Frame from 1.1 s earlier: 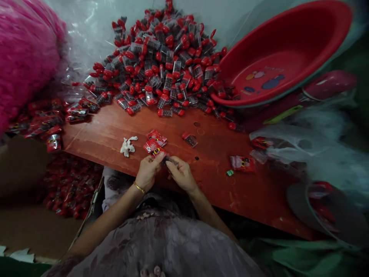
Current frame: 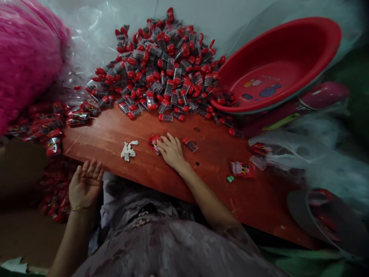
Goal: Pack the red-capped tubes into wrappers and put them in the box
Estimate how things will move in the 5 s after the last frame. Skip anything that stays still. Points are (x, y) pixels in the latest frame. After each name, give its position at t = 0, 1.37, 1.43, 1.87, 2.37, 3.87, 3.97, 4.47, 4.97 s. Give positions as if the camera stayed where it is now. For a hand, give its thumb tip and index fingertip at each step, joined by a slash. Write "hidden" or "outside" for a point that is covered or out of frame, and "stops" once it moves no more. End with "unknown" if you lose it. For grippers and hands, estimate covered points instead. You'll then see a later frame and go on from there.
red-capped tube: (190, 144) (190, 144) (190, 144) (190, 144) (190, 144) (186, 162) (182, 165) (176, 168) (176, 165)
red printed wrapper: (155, 142) (168, 134) (167, 135) (171, 136) (169, 136) (161, 146) (162, 147) (164, 155) (167, 154)
left hand: (81, 166)/(89, 162) (165, 137)/(160, 143) (163, 136)/(159, 140) (161, 134)/(160, 120) (167, 135)/(162, 126) (164, 143)/(160, 148) (166, 145)/(161, 150) (168, 151)/(167, 152) (175, 160)/(172, 158)
right hand: (158, 148)/(156, 141) (173, 137)/(173, 147) (174, 137)/(173, 146) (175, 138)/(171, 143) (175, 139)/(171, 147) (193, 159)/(184, 157) (190, 164)/(182, 163) (181, 164)/(175, 166) (182, 164)/(175, 161)

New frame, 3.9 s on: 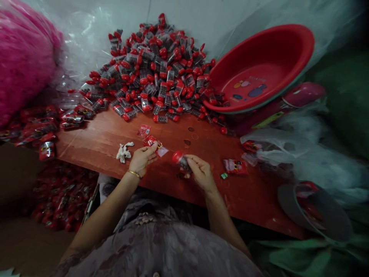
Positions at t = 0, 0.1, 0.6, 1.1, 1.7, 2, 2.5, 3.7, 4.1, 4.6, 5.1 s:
red-capped tube: (181, 161) (177, 164) (171, 167) (171, 165) (166, 162) (162, 163) (161, 168) (160, 164) (160, 165) (162, 163) (163, 166)
red printed wrapper: (156, 146) (157, 147) (159, 155) (162, 154) (152, 154) (149, 153) stops
left hand: (158, 143)/(155, 149) (160, 145)/(156, 150) (162, 151)/(162, 152) (169, 160)/(166, 158) (165, 157)/(165, 159) (166, 155)/(165, 159) (165, 157)/(167, 159) (156, 147)/(157, 148) (155, 146)/(156, 148) stops
right hand: (187, 158)/(179, 157) (184, 163)/(177, 162) (175, 164)/(170, 165) (177, 163)/(170, 161) (171, 162)/(168, 161) (166, 160)/(164, 161) (165, 162)/(163, 165) (166, 163)/(163, 165) (165, 164)/(162, 165) (165, 169)/(162, 164) (166, 170)/(164, 165)

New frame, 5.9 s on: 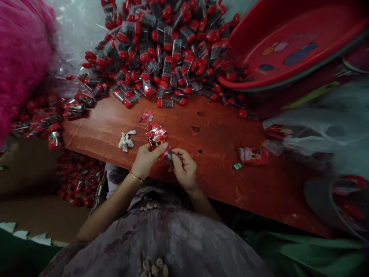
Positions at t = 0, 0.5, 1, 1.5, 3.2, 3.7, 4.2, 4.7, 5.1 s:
stack of red printed wrappers: (156, 131) (156, 131) (156, 131) (156, 131) (156, 131) (156, 133) (152, 142) (150, 142) (147, 142)
handful of red-capped tubes: hidden hidden hidden hidden (157, 74) (178, 107) (199, 125) (202, 131) (202, 131)
left hand: (169, 144)/(165, 145) (167, 145)/(166, 154) (170, 146)/(173, 147) (171, 146)/(173, 148) unknown
right hand: (174, 156)/(170, 154) (170, 152)/(168, 150) (169, 152)/(167, 153) (170, 155)/(166, 157) (149, 76)/(150, 59) (172, 110)/(170, 93) (185, 133)/(184, 119) (152, 144)/(148, 137) (150, 143)/(147, 140)

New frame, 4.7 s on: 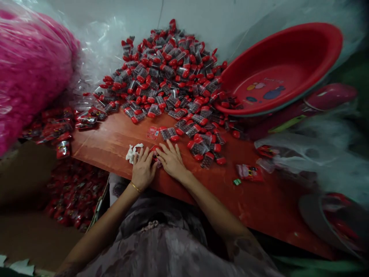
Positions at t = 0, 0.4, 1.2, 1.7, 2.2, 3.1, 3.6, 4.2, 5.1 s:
red-capped tube: hidden hidden hidden hidden (201, 150) (183, 169) (184, 166) (186, 166) (185, 171)
red printed wrapper: hidden hidden (158, 154) (168, 157) (163, 156) (160, 161) (163, 174) (163, 173) (162, 166)
left hand: (157, 162)/(154, 152) (152, 160)/(148, 149) (159, 156)/(160, 154) (169, 156)/(169, 157) (163, 151)/(162, 154) (160, 155)/(161, 158) (169, 173)/(166, 178) (164, 173)/(164, 172) (162, 163)/(161, 162)
right hand: (159, 157)/(155, 150) (157, 156)/(154, 153) (164, 161)/(167, 148) (171, 159)/(167, 164) (197, 148)/(202, 146) (189, 168)/(177, 160) (180, 172)/(180, 156) (174, 173)/(170, 174) (188, 173)/(188, 174)

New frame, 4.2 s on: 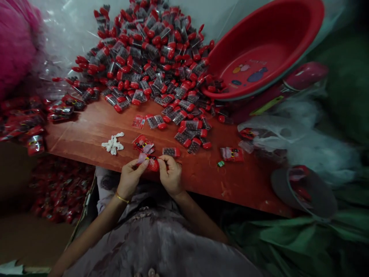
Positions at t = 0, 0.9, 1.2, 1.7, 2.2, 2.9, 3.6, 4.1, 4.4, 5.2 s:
red-capped tube: (171, 152) (170, 157) (166, 161) (163, 163) (160, 163) (154, 158) (140, 161) (118, 167) hidden hidden
red printed wrapper: (149, 162) (147, 155) (147, 154) (147, 155) (148, 155) (149, 153) (136, 158) (114, 164) hidden hidden
left hand: (149, 162)/(150, 161) (146, 151)/(147, 151) (145, 151)/(147, 151) (147, 154)/(147, 157) (151, 155)/(150, 152) (157, 161)/(157, 160) (139, 160)/(143, 170) (117, 169)/(123, 170) unknown
right hand: (160, 161)/(156, 162) (173, 159)/(173, 161) (166, 162)/(168, 163) (163, 163)/(165, 165) (159, 165)/(159, 163) (153, 168)/(153, 158) (143, 167)/(143, 157) (129, 172)/(129, 166) (171, 145)/(174, 138) (146, 149)/(142, 144)

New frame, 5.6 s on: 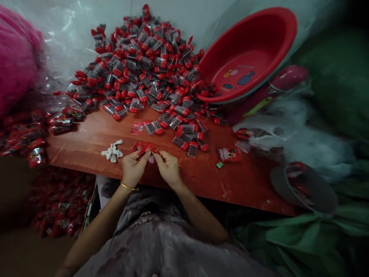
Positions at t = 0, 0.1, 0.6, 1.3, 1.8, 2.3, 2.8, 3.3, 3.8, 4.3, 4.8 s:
red-capped tube: (180, 142) (180, 142) (181, 142) (171, 151) (169, 152) (165, 147) (162, 164) (158, 167) (154, 161) stops
red printed wrapper: (149, 151) (151, 150) (149, 150) (142, 153) (142, 154) (145, 158) (146, 156) (149, 161) (147, 154) stops
left hand: (151, 152)/(150, 151) (153, 153)/(153, 152) (151, 149)/(148, 150) (141, 149)/(139, 154) (139, 151)/(138, 157) (143, 153)/(145, 159) (144, 151)/(146, 157) (148, 156)/(148, 157) (151, 157)/(151, 159) (152, 156)/(154, 155) (155, 157)/(157, 158)
right hand: (154, 153)/(152, 158) (156, 153)/(155, 163) (175, 147)/(174, 143) (171, 153)/(171, 147) (171, 159)/(169, 143) (174, 150)/(160, 145) (166, 163)/(162, 159) (163, 166)/(159, 165) (160, 163)/(157, 160) (155, 162)/(152, 160) (157, 167)/(155, 166)

